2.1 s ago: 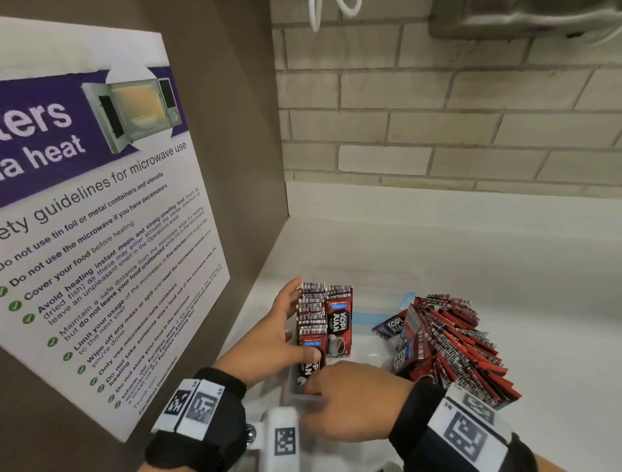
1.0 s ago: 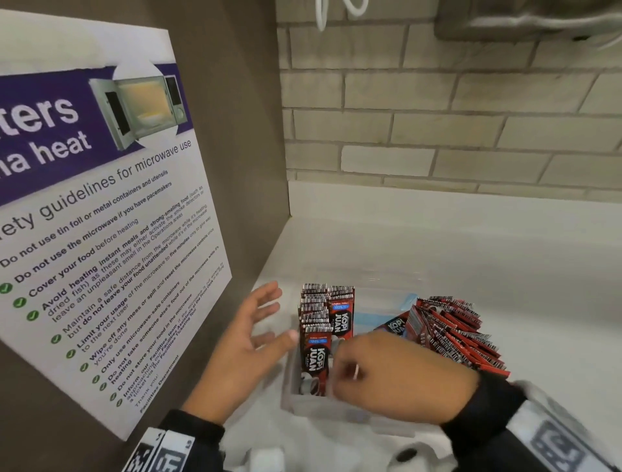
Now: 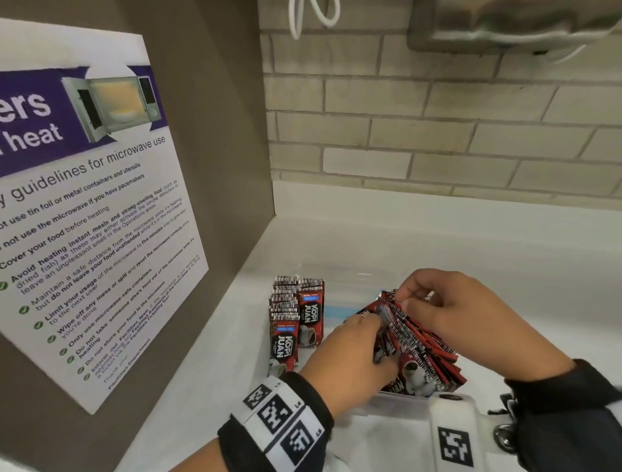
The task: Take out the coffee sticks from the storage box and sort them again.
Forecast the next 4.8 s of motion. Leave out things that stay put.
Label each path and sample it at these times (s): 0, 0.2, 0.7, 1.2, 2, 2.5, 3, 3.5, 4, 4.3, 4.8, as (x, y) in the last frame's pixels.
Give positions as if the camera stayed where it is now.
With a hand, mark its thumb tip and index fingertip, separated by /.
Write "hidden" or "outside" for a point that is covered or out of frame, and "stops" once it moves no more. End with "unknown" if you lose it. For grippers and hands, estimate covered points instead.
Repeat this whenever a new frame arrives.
bunch of red and black coffee sticks: (386, 336) (379, 328) (369, 339) (334, 328) (347, 342) (336, 340) (328, 332) (283, 294) (264, 268) (256, 269) (243, 287)
left hand: (400, 350)/(394, 329) (375, 333)/(380, 326) (366, 326)/(382, 308) (321, 306)/(329, 283) (338, 320)/(357, 313) (320, 315)/(331, 295) (312, 307)/(327, 295) (269, 278)/(285, 259) (302, 274)/(311, 267) (276, 275)/(296, 258) (269, 282)/(273, 260)
right hand: (403, 300)/(394, 304) (397, 298)/(391, 304) (381, 299)/(355, 290) (335, 344)/(356, 268) (366, 329)/(380, 327) (371, 314)/(366, 316) (371, 285)/(353, 282) (275, 333)/(274, 279) (254, 300)/(257, 258) (258, 282)/(265, 235) (322, 274)/(310, 254)

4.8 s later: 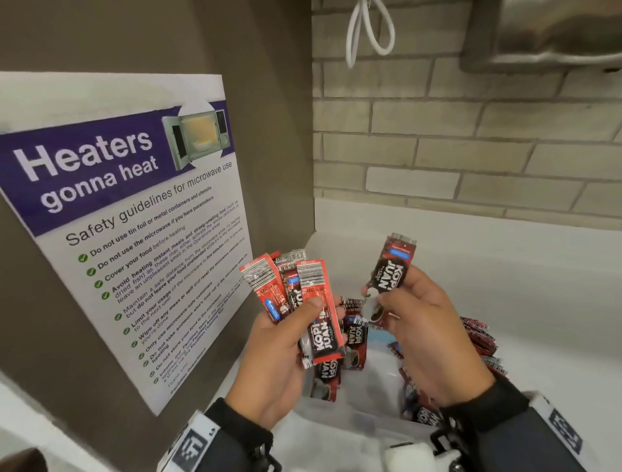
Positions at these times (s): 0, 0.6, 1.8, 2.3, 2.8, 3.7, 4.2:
bunch of red and black coffee sticks: (299, 307) (308, 299) (274, 296) (292, 307) (291, 296) (321, 321) (316, 309)
bunch of red and black coffee sticks: (388, 277) (346, 300) (343, 347) (355, 296) (379, 295) (377, 294) (371, 287)
left hand: (323, 303)/(326, 281) (336, 297)/(339, 288) (304, 292)/(305, 288) (294, 286)/(313, 292) (307, 293)/(313, 287) (344, 321)/(357, 323) (345, 320)/(335, 311)
right hand: (374, 298)/(364, 277) (323, 327)/(324, 301) (333, 360)/(330, 351) (320, 302)/(325, 296) (361, 281)/(358, 279) (350, 288)/(349, 294) (342, 288)/(347, 290)

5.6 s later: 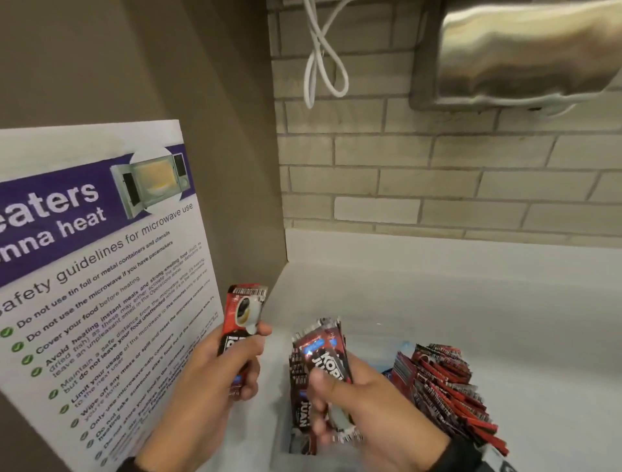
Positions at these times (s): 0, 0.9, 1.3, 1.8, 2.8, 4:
bunch of red and black coffee sticks: (240, 331) (256, 319) (230, 324) (239, 311) (311, 324) (310, 329)
bunch of red and black coffee sticks: (328, 375) (362, 327) (372, 317) (362, 334) (360, 327) hidden
left hand: (269, 343)/(275, 334) (297, 336)/(292, 323) (263, 310)/(266, 329) (293, 329)/(270, 324) (334, 346)/(328, 308) (324, 368)/(336, 319)
right hand: (296, 375)/(301, 368) (360, 283)/(334, 310) (341, 313)/(346, 312) (349, 307)/(334, 325) (359, 292)/(331, 306) (276, 334)/(290, 275)

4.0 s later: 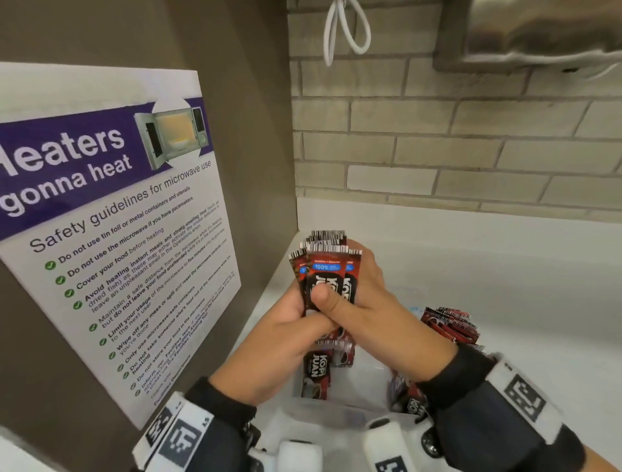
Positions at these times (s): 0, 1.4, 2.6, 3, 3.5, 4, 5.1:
bunch of red and black coffee sticks: (328, 282) (241, 288) (291, 307) (249, 299) (248, 301) (289, 309) (253, 307)
red and black coffee stick: hidden (360, 309) (338, 342) hidden hidden hidden hidden
red and black coffee stick: hidden hidden (311, 320) (354, 340) (343, 348) (343, 347) hidden
red and black coffee stick: hidden hidden hidden hidden hidden (310, 319) (344, 356)
left hand: (340, 319)/(353, 275) (258, 281)/(265, 270) (313, 307)/(317, 291) (272, 289)/(279, 286) (271, 296)/(279, 289) (317, 316)/(320, 310) (268, 296)/(275, 294)
right hand: (297, 282)/(308, 232) (360, 301)/(361, 290) (308, 288)/(311, 273) (355, 317)/(356, 313) (337, 320)/(343, 307) (298, 286)/(311, 277) (340, 337)/(343, 298)

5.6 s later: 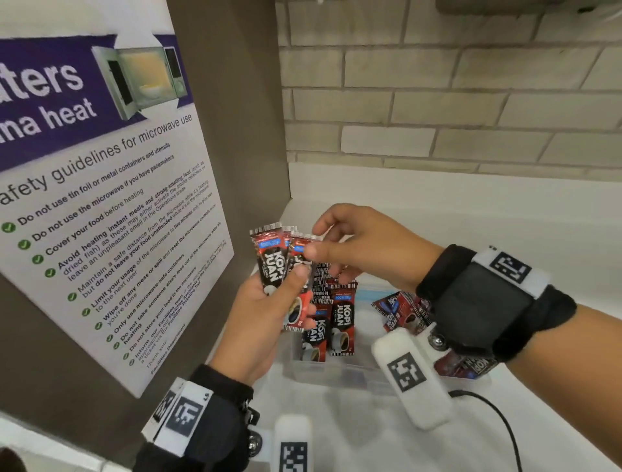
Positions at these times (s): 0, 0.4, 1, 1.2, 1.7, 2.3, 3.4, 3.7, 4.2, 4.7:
bunch of red and black coffee sticks: (277, 271) (239, 270) (243, 271) (258, 276) (297, 278) hidden hidden hidden hidden hidden
red and black coffee stick: (299, 282) (363, 273) (347, 329) (347, 329) (347, 329) hidden hidden hidden hidden hidden
red and black coffee stick: hidden hidden hidden hidden (319, 271) (350, 332) (346, 333) (346, 333) hidden hidden
red and black coffee stick: hidden hidden hidden hidden hidden (247, 276) (326, 294) (357, 294) (342, 326) (347, 327)
left hand: (304, 265)/(309, 266) (243, 249)/(269, 269) (250, 256)/(274, 272) (281, 266)/(289, 280) (310, 275)/(327, 276) (247, 269)/(276, 264) (333, 302)/(330, 278) (279, 273)/(289, 272) (270, 282)/(275, 279) (281, 288)/(290, 283)
right hand: (303, 248)/(312, 237) (355, 258)/(359, 247) (340, 308)/(346, 272) (337, 289)/(351, 262) (307, 250)/(315, 234) (352, 323)/(350, 303) (320, 248)/(324, 232) (352, 273)/(350, 261) (342, 295)/(342, 280) (355, 279)/(358, 264)

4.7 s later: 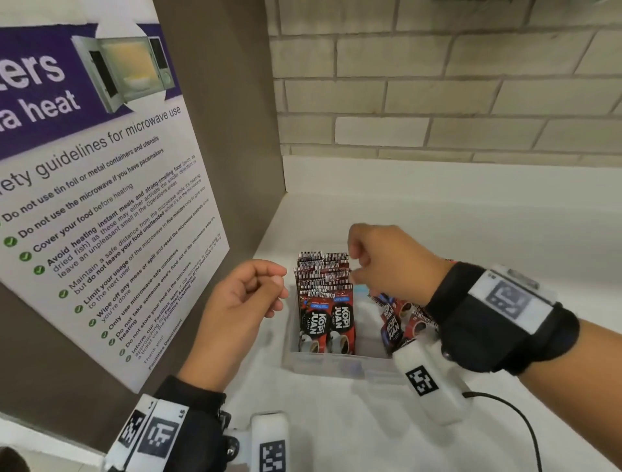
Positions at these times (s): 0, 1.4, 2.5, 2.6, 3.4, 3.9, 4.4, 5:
bunch of red and black coffee sticks: hidden (410, 324) (399, 322) (398, 320) (404, 307) (352, 266) (294, 259) (263, 253)
red and black coffee stick: hidden hidden hidden hidden hidden (377, 353) (368, 333) (359, 314)
left hand: (277, 281)/(286, 276) (426, 332)/(414, 283) (415, 312)/(403, 298) (411, 307)/(401, 293) (411, 288)/(416, 276) (357, 249)/(361, 234) (297, 245)/(294, 228) (261, 237)/(260, 221)
right hand: (351, 270)/(353, 255) (428, 263)/(430, 254) (431, 287)/(418, 280) (433, 286)/(418, 279) (431, 307)/(429, 282) (415, 279)/(410, 268) (327, 382)/(377, 363) (370, 312)/(362, 278)

